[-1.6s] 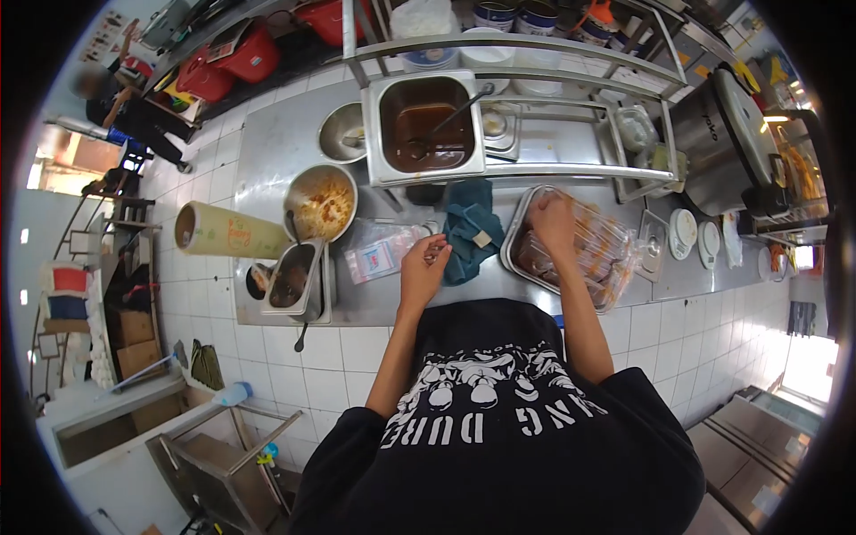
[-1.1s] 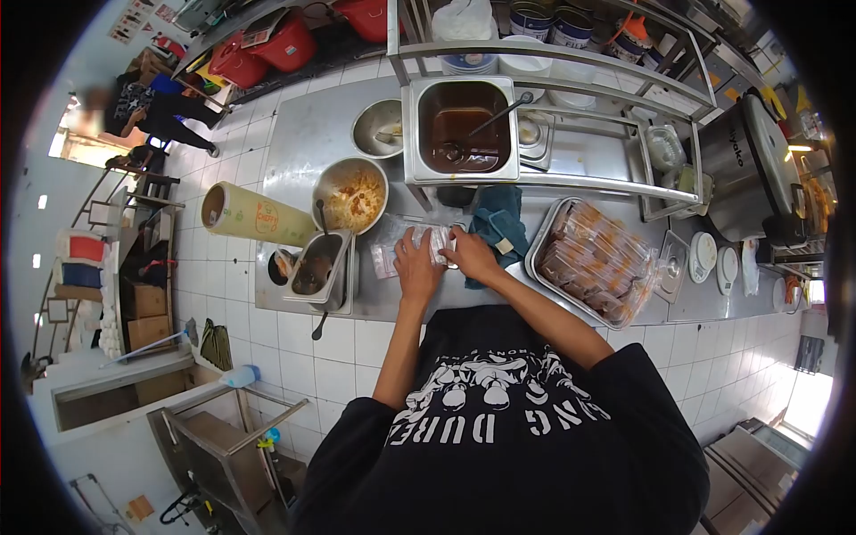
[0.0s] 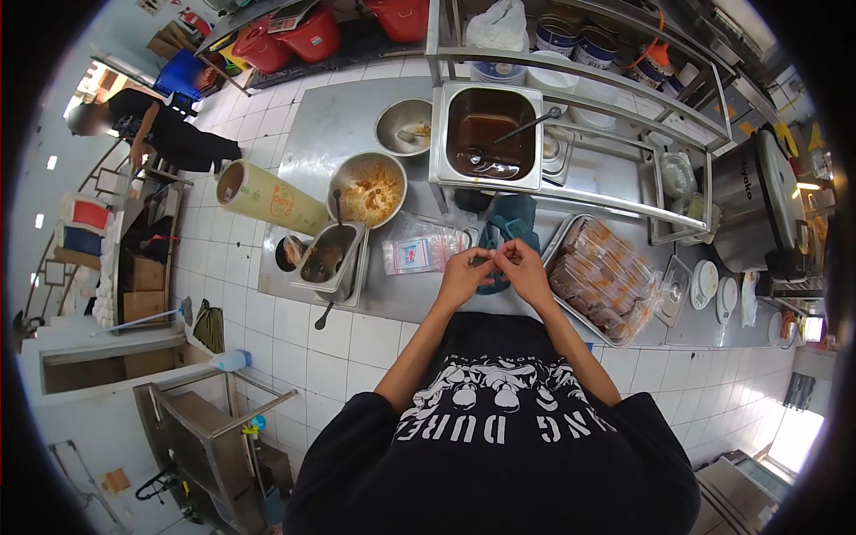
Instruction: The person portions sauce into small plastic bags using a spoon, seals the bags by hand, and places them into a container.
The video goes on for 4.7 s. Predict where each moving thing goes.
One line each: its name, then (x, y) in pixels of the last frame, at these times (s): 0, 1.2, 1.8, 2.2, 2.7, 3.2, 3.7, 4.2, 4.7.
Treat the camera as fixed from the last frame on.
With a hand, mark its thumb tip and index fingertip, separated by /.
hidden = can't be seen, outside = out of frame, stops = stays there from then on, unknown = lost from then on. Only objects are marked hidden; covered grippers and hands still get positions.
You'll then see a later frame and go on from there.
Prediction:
metal sauce spoon with black handle: (512, 134) (512, 134) (512, 134) (512, 134) (512, 134) (512, 134) (512, 134) (512, 134) (530, 135)
small clear plastic sauce bag: (495, 243) (483, 260) (478, 281) (481, 283) (496, 261) (490, 264) (494, 292) (469, 286) (424, 230)
left hand: (495, 260)/(497, 258) (482, 267)/(474, 272) (478, 258)/(496, 260) (488, 256)/(510, 259) (494, 278)/(502, 258) (467, 278)/(477, 248) (501, 318)/(510, 312) (451, 267)/(479, 261) (439, 226)/(427, 206)
right hand: (494, 254)/(499, 256) (493, 270)/(495, 260) (487, 274)/(487, 284) (480, 288)/(484, 298) (511, 249)/(500, 258) (503, 261)/(496, 262) (485, 279)/(485, 286) (568, 128)/(574, 136) (552, 127)/(546, 128)

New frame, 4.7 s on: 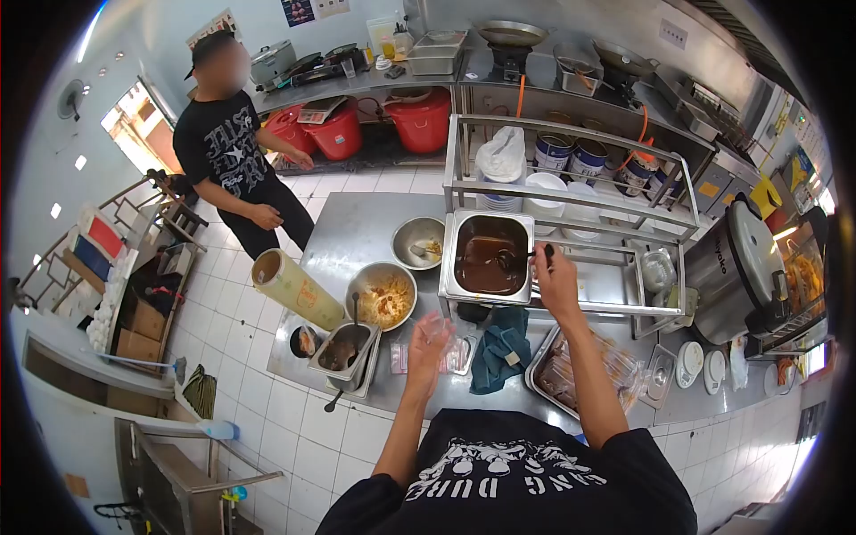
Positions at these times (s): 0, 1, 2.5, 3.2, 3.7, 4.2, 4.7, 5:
small clear plastic sauce bag: (433, 334) (458, 275) (466, 271) (501, 287) (503, 295) (500, 313) (520, 369) (553, 367)
left hand: (446, 332)/(436, 315) (477, 278)/(457, 261) (481, 276)/(462, 253) (488, 284)/(488, 282) (486, 287)/(486, 284) (496, 302)/(495, 299) (512, 358)/(512, 344) (541, 371)/(544, 359)
right hand: (539, 249)/(535, 250) (574, 275)/(561, 270) (488, 283)/(492, 268) (516, 277)/(515, 276) (518, 285)/(516, 282) (502, 306)/(505, 300) (526, 369)/(528, 369) (561, 365)/(562, 369)

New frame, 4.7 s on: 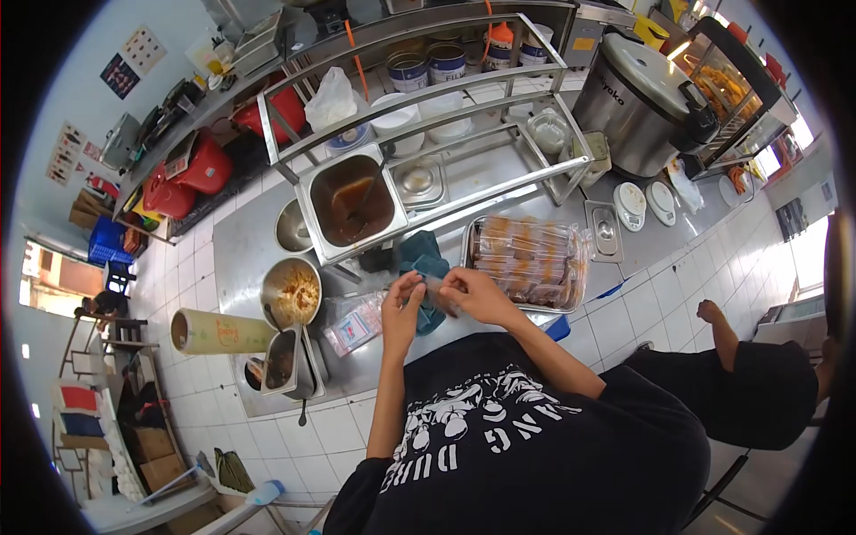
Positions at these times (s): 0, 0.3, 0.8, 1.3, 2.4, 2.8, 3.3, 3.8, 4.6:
small clear plastic sauce bag: (439, 294) (478, 274) hidden hidden hidden hidden hidden hidden hidden
small clear plastic sauce bag: hidden hidden hidden (385, 307) (402, 300) (407, 305) (403, 304) (392, 314) (392, 326)
pack of plastic bags with red and blue label: (357, 325) (357, 325) (357, 325) (353, 321) (338, 327) stops
left hand: (424, 288)/(418, 273) (467, 284)/(465, 270) (436, 292)/(432, 280) (382, 330)/(355, 313) (401, 305)/(401, 303) (403, 312)/(402, 310) (400, 312)/(398, 318) (380, 307)/(395, 304) (401, 326)/(409, 315)
right hand: (443, 292)/(447, 289) (484, 268)/(489, 271) (436, 274)/(442, 257) (386, 307)/(395, 294) (397, 302)/(403, 300) (407, 308)/(410, 311) (411, 299)/(416, 297) (399, 315)/(399, 317) (378, 226)/(388, 231)

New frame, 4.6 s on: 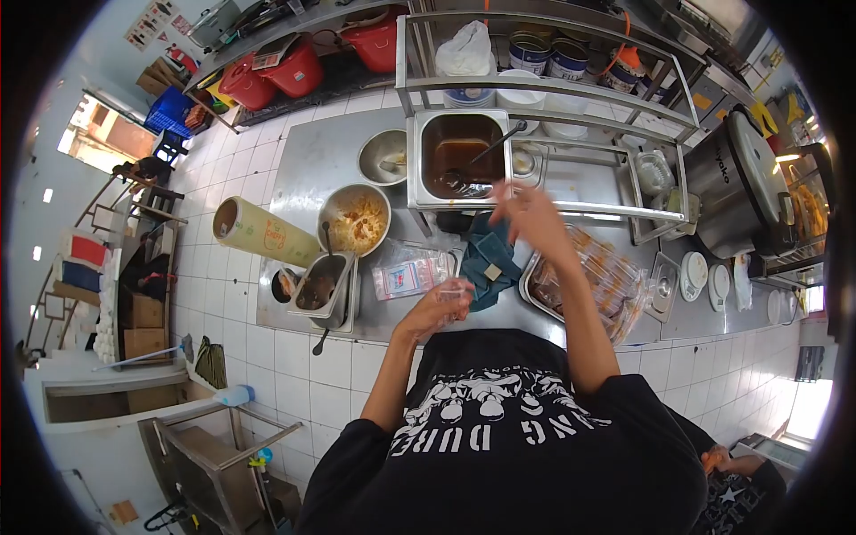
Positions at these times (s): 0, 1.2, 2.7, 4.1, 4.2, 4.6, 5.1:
metal sauce spoon with black handle: (487, 150) (487, 183) (495, 173) (479, 152) stops
small clear plastic sauce bag: (455, 294) (397, 195) (419, 175) (465, 212) (468, 231) (496, 278) (550, 280)
left hand: (465, 298)/(474, 290) (423, 195)/(399, 175) (447, 179)/(422, 163) (453, 202)/(456, 199) (461, 217)/(463, 215) (490, 275)/(492, 269) (534, 280)/(535, 270)
right hand: (493, 194)/(494, 203) (523, 177)/(512, 181) (513, 155)/(515, 146) (474, 210)/(475, 205) (475, 226)/(477, 220) (502, 282)/(505, 282) (563, 275)/(564, 275)

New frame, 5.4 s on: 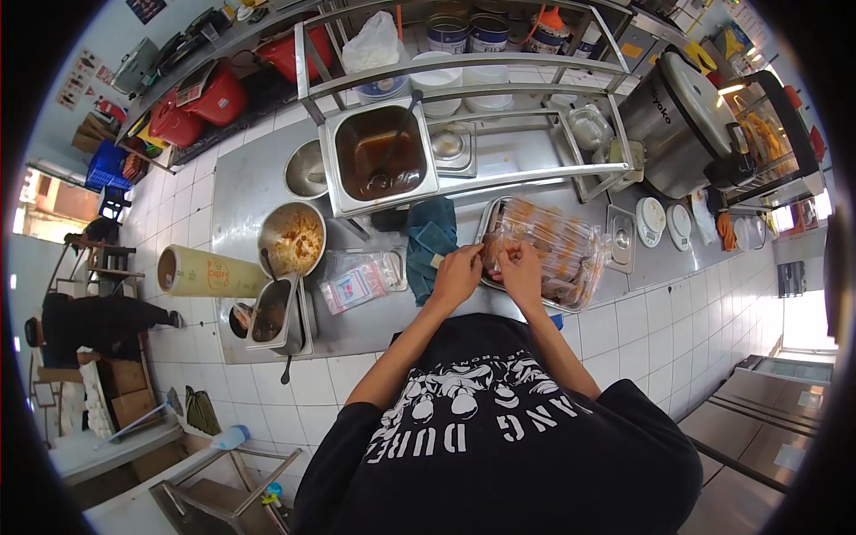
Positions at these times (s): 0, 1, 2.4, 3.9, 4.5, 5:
small clear plastic sauce bag: hidden hidden (398, 273) (435, 297) (423, 286) (426, 290)
left hand: (477, 257)/(480, 247) (428, 271)/(414, 262) (407, 275)/(395, 266) (430, 306)/(429, 305) (426, 290)/(423, 291) (425, 295)/(424, 293)
right hand: (501, 250)/(504, 252) (428, 260)/(438, 253) (400, 262)/(405, 265) (432, 290)/(443, 298) (419, 281)/(430, 281) (424, 286)/(431, 290)

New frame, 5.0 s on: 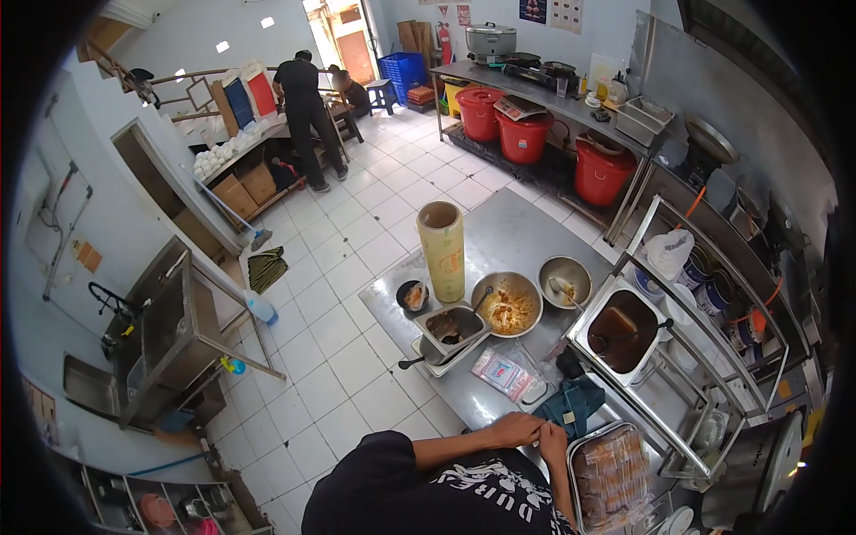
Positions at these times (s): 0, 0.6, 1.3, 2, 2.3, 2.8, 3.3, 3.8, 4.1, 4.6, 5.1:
small clear plastic sauce bag: (542, 428) (543, 422) (549, 424) (542, 422) (539, 430) (541, 432) (536, 438) (533, 448) (534, 448) (533, 428) (533, 423)
left hand: (540, 430)/(538, 428) (539, 422)/(531, 421) (538, 422)/(530, 421) (545, 411)/(548, 413) (544, 415)/(552, 421) (554, 416)/(562, 428) (555, 413)/(549, 436) (535, 448)/(530, 452) (539, 442)/(535, 445) (550, 419)/(547, 425) (542, 413)/(550, 411)
right hand: (545, 425)/(541, 431) (550, 418)/(550, 426) (556, 426)/(558, 426) (542, 426)/(538, 431) (549, 425)/(545, 427) (544, 432)/(534, 437) (539, 432)/(524, 434) (526, 449)/(524, 431) (526, 447)/(523, 440) (667, 387)/(662, 388) (668, 327)/(666, 337)

